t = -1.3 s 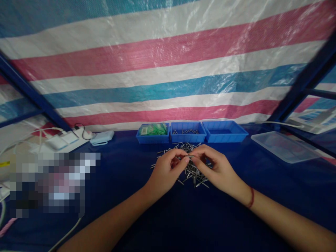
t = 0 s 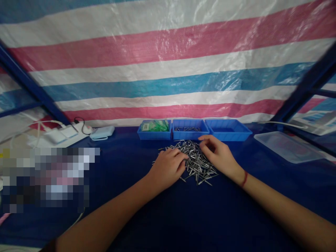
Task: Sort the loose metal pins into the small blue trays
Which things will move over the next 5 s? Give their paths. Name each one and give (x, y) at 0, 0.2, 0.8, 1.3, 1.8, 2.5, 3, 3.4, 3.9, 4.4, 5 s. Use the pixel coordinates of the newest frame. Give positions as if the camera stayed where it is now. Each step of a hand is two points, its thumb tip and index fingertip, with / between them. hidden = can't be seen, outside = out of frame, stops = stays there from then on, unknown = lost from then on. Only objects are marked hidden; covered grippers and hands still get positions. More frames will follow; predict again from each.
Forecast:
metal pin: hidden hidden hidden hidden (194, 154) (193, 152) (192, 139) (191, 129) hidden hidden hidden
left hand: (184, 162)/(188, 161) (184, 160)/(185, 160) (185, 158)/(184, 160) (181, 149)/(182, 152) (192, 157)/(192, 153) (188, 154)/(192, 152) (181, 146)/(184, 142) (178, 145)/(181, 147) (178, 159)/(180, 161) (181, 155)/(183, 155) (187, 155)/(190, 156)
right hand: (201, 145)/(199, 141) (202, 145)/(199, 142) (199, 151)/(195, 150) (197, 154)/(192, 153) (196, 159)/(195, 164) (197, 157)/(195, 154) (198, 142)/(197, 142) (194, 129)/(194, 130) (201, 143)/(198, 145) (193, 153)/(190, 153) (192, 154)/(190, 152)

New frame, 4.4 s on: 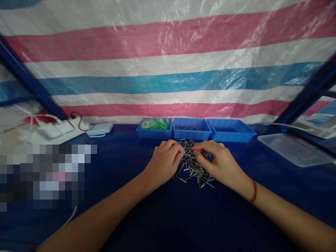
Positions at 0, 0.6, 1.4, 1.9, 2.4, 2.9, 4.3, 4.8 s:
metal pin: hidden (191, 150) (191, 150) (191, 151) (206, 127) hidden hidden hidden
left hand: (182, 154)/(184, 154) (189, 155)/(191, 156) (190, 153)/(191, 153) (189, 152)/(189, 151) (187, 155)/(189, 147) (190, 165)/(192, 160) (188, 167)/(184, 165) (183, 164)/(179, 162)
right hand: (195, 153)/(192, 152) (194, 153)/(191, 151) (195, 152)/(192, 149) (192, 154)/(188, 155) (209, 129)/(209, 129) (205, 142)/(203, 143) (197, 152)/(194, 156) (196, 153)/(193, 157)

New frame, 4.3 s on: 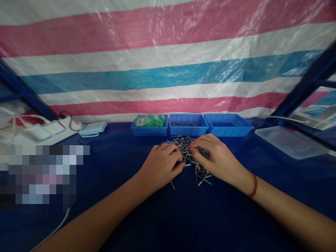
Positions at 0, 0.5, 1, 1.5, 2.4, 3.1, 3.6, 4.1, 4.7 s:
metal pin: hidden hidden hidden hidden (184, 149) (186, 148) (187, 139) hidden hidden
left hand: (183, 164)/(179, 163) (178, 162)/(175, 160) (178, 160)/(174, 161) (174, 159)/(172, 161) (184, 153)/(186, 153) (184, 151)/(185, 152) (182, 148)/(180, 144) (172, 149)/(179, 147) (172, 166)/(170, 167)
right hand: (192, 149)/(189, 153) (191, 150)/(188, 154) (191, 150)/(189, 154) (190, 151)/(188, 155) (187, 151)/(185, 152) (189, 150)/(185, 148) (194, 140)/(189, 141) (206, 128)/(204, 127) (195, 143)/(192, 143)

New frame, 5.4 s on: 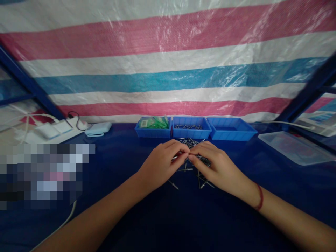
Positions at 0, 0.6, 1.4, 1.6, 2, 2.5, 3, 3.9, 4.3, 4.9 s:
metal pin: (189, 153) (191, 150) (192, 153) (197, 133) hidden hidden hidden hidden hidden hidden
left hand: (186, 154)/(188, 155) (188, 151)/(190, 149) (186, 151)/(191, 152) (181, 146)/(185, 138) (172, 130)/(177, 127) (191, 172)/(186, 167) (183, 163)/(181, 164) (198, 179)/(192, 173) (188, 165)/(186, 168) (181, 155)/(183, 156)
right hand: (190, 157)/(188, 162) (190, 153)/(186, 157) (195, 157)/(194, 156) (201, 135)/(200, 136) (189, 120)/(190, 121) (197, 144)/(193, 143) (194, 150)/(190, 150) (191, 153)/(187, 154) (194, 150)/(190, 149) (189, 156)/(187, 155)

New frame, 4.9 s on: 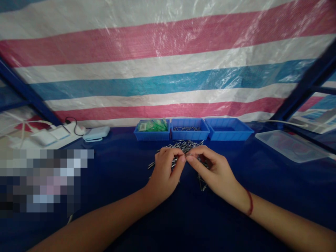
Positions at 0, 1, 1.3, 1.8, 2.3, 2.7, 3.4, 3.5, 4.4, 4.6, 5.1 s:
metal pin: (186, 155) (187, 156) (200, 126) hidden hidden hidden hidden hidden hidden hidden hidden
left hand: (181, 158)/(183, 158) (183, 158)/(184, 159) (184, 160)/(183, 150) (186, 168)/(192, 168) (191, 171)/(189, 170) (183, 167)/(183, 163) (180, 159)/(181, 155) (179, 159)/(182, 151) (184, 159)/(186, 160) stops
right hand: (189, 159)/(187, 158) (189, 160)/(186, 160) (202, 133)/(199, 132) (202, 136)/(200, 135) (197, 148)/(192, 146) (191, 155)/(186, 155) (192, 154)/(187, 154) (192, 154)/(187, 154) (189, 158)/(188, 158) (188, 158)/(187, 157) (190, 156)/(188, 155)

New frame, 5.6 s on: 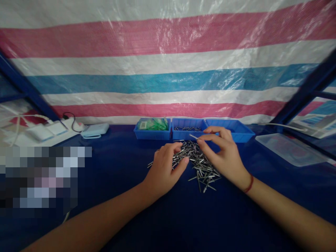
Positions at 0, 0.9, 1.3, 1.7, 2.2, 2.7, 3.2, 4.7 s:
left hand: (185, 159)/(185, 149) (182, 160)/(183, 163) (183, 159)/(184, 159) (183, 157)/(184, 156) (184, 157)/(186, 157) (183, 156)/(186, 156) (184, 157)/(186, 157) (182, 161)/(183, 161)
right hand: (200, 142)/(198, 141) (198, 152)/(194, 150) (192, 159)/(188, 159) (189, 162)/(186, 165) (189, 160)/(185, 165) (192, 157)/(191, 157) (193, 160)/(191, 159) (200, 155)/(196, 145)

